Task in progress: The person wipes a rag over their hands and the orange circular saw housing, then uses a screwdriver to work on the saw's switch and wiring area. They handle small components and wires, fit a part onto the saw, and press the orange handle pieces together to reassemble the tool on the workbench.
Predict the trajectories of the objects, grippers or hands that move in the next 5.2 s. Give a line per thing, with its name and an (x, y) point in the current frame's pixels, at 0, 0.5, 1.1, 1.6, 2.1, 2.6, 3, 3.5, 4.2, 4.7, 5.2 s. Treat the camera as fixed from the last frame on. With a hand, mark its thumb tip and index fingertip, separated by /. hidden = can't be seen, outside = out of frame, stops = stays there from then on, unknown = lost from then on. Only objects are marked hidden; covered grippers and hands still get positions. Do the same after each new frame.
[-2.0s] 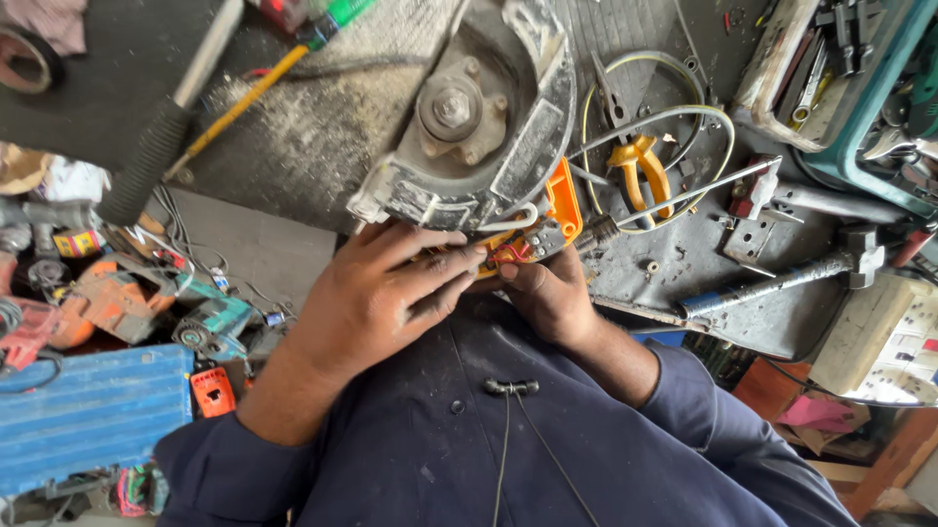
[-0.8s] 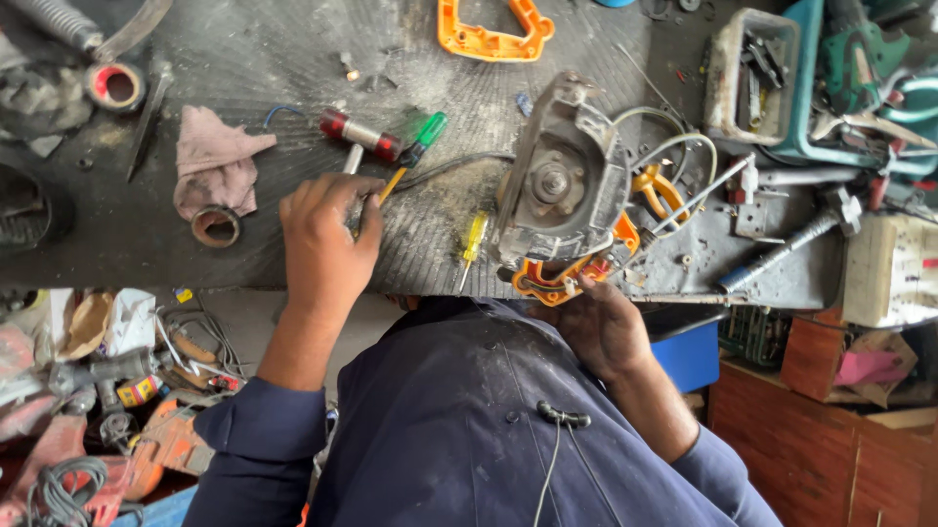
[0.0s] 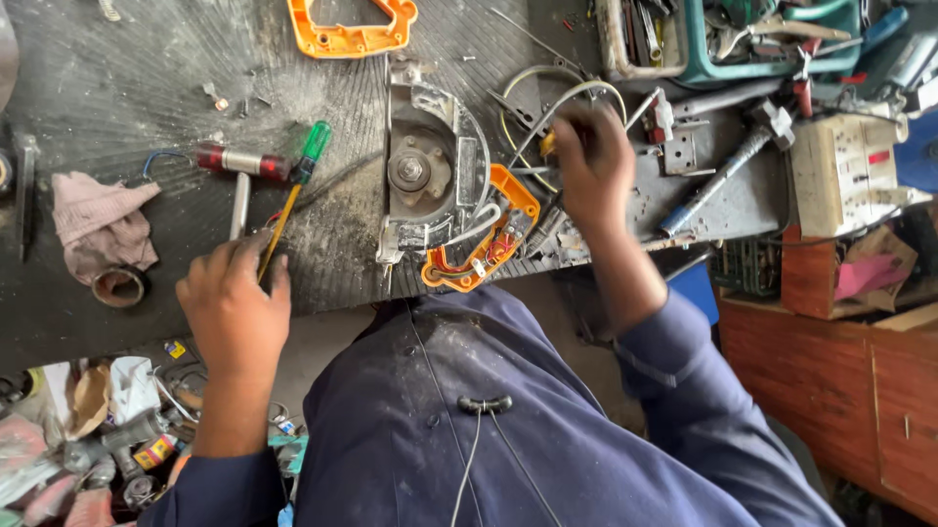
long screwdriver with cloth-wrapped handle: (551, 220) (551, 220) (551, 220) (551, 220) (651, 171) (649, 192) (734, 401) (467, 470) (433, 474) (504, 477) (361, 420)
red-headed mallet with black grip: (239, 220) (251, 174) (258, 196) (261, 240) stops
small screw: hidden hidden hidden hidden hidden hidden hidden (561, 269) (560, 273) (542, 290) (528, 275)
left hand: (281, 259)/(264, 232) (290, 186)/(266, 179) (283, 196)/(268, 192) (344, 225)/(341, 217) (432, 300)/(438, 292) (482, 324)/(483, 314) (602, 364)/(623, 331) (381, 453)/(363, 411) (365, 438)/(386, 376) (426, 463)/(417, 464) (346, 436)/(240, 482)
right hand: (560, 122)/(561, 113) (459, 43)/(464, 31) (570, 129)/(571, 129) (577, 281)/(565, 275) (614, 166)/(601, 156) (623, 134)/(628, 128) (606, 231)/(596, 226) (566, 259)/(559, 255) (566, 274)/(556, 276) (550, 292)/(540, 298) (536, 281)/(510, 266)

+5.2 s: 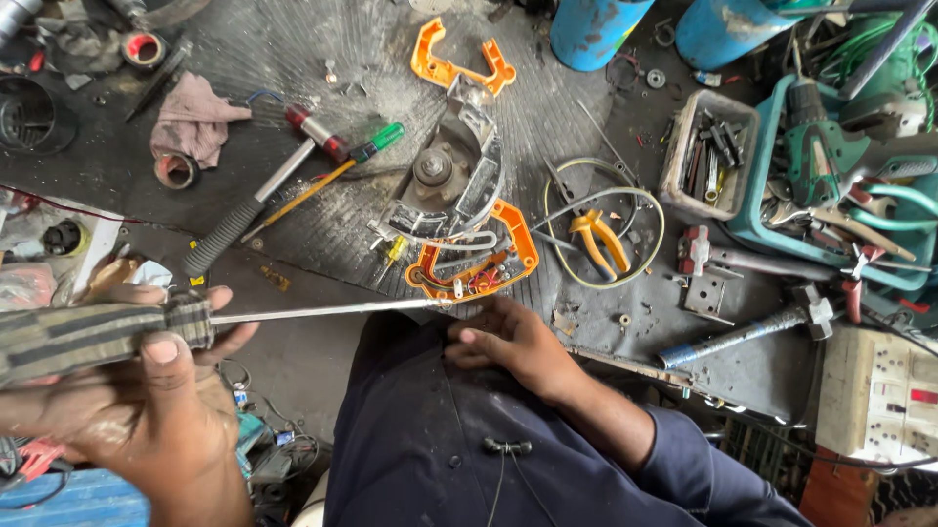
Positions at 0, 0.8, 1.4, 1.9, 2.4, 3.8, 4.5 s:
long screwdriver with cloth-wrapped handle: (183, 322) (291, 291) (422, 317) (406, 357) (444, 371) (484, 314) (533, 272)
small screw: (444, 302) (476, 270) hidden hidden hidden hidden hidden
left hand: (168, 337)/(51, 324) (287, 283)/(235, 256) (389, 330)/(398, 229) (408, 377)/(412, 296) (459, 388)/(464, 304) (449, 395)/(452, 326) (478, 406)/(476, 340)
right hand: (471, 329)/(459, 308) (460, 302)/(453, 287) (462, 302)/(457, 285) (461, 314)/(464, 294) (462, 306)/(457, 291) (466, 279)/(459, 261) (462, 283)/(458, 264)

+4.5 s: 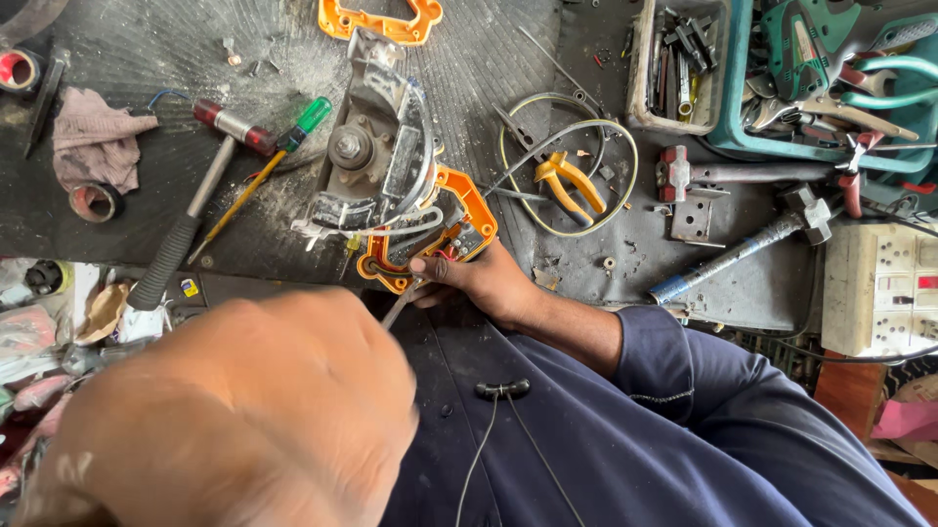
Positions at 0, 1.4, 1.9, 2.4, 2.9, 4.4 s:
long screwdriver with cloth-wrapped handle: (393, 313) (204, 486) (346, 338) outside (220, 380) (382, 274)
left hand: (355, 498)/(359, 396) outside/(312, 440) outside/(299, 469) unknown

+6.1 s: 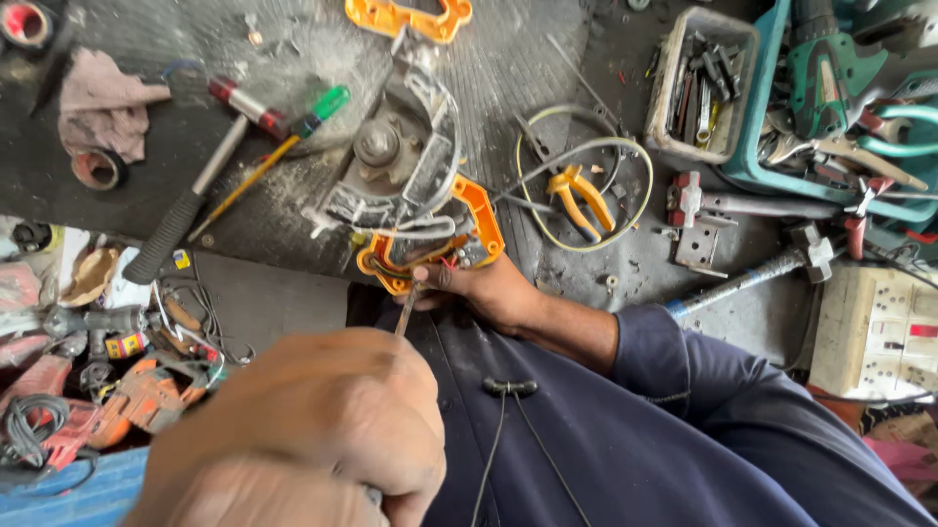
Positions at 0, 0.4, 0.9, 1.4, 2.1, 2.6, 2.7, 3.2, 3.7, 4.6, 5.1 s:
long screwdriver with cloth-wrapped handle: (402, 325) (392, 334) (386, 339) (371, 348) (332, 345) (339, 320) (334, 346) (318, 404) (346, 435) (316, 490) (348, 306)
left hand: (350, 467)/(313, 502) (367, 508)/(335, 502) outside/(347, 523) (343, 478)/(315, 483) (240, 522)/(272, 490) (97, 373)/(285, 371) (185, 337)/(296, 344) (283, 409)/(332, 350) (337, 443)/(348, 365) (351, 442)/(288, 381) (421, 457)/(424, 406)
right hand: (422, 271)/(407, 250) (422, 270)/(407, 249) (427, 294)/(409, 256) (430, 291)/(409, 257) (434, 286)/(412, 257) (432, 288)/(409, 254) (432, 289)/(409, 255) (432, 288)/(407, 255) (430, 283)/(411, 244) (431, 286)/(414, 250) (428, 292)/(412, 245)

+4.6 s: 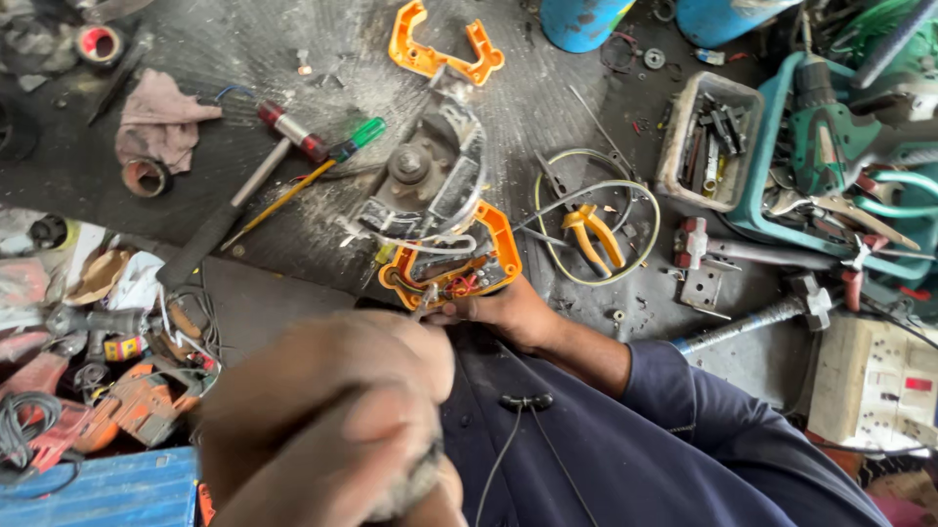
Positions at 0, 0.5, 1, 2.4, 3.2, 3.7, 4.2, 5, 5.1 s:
circular saw with open orange handle: (431, 187) (423, 196) (426, 193) (441, 189) (447, 160) (433, 196) (422, 202) (411, 211) (409, 211)
long screwdriver with cloth-wrapped handle: (415, 471) (418, 336) (422, 335) (417, 375) (428, 278) (279, 285) (279, 116) (288, 87) (288, 87)
left hand: (440, 436)/(393, 382) (509, 447)/(507, 409) (488, 458)/(469, 437) (468, 437)/(449, 446) outside/(420, 525) (346, 342)/(319, 289) (216, 142)/(183, 90) (371, 256)/(389, 262) (371, 252)/(395, 262)
right hand: (452, 311)/(438, 276) (449, 317)/(436, 272) (451, 315)/(437, 279) (452, 305)/(442, 275) (446, 318)/(429, 291) (447, 316)/(428, 274) (504, 228)/(486, 225) (440, 218)/(433, 216) (440, 216)/(433, 216)

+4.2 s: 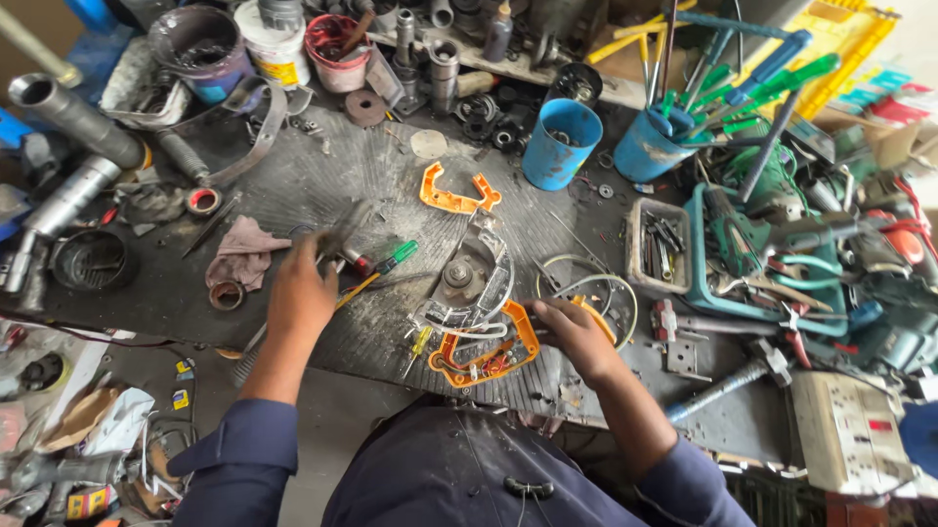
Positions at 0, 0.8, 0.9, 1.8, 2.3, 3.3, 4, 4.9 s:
long screwdriver with cloth-wrapped handle: (331, 246) (341, 224) stops
left hand: (338, 255)/(324, 222) (442, 332)/(449, 341) (443, 328)/(455, 339) (451, 338)/(450, 342) (534, 358)/(537, 336) (535, 357)/(535, 341) (513, 367)/(512, 338) (511, 356)/(512, 344)
right hand: (538, 305)/(519, 307) (493, 299)/(482, 302) (493, 298)/(483, 301) (522, 305)/(509, 317) (554, 333)/(526, 338) (552, 327)/(528, 334) (532, 340)/(521, 320) (533, 342)/(520, 321)

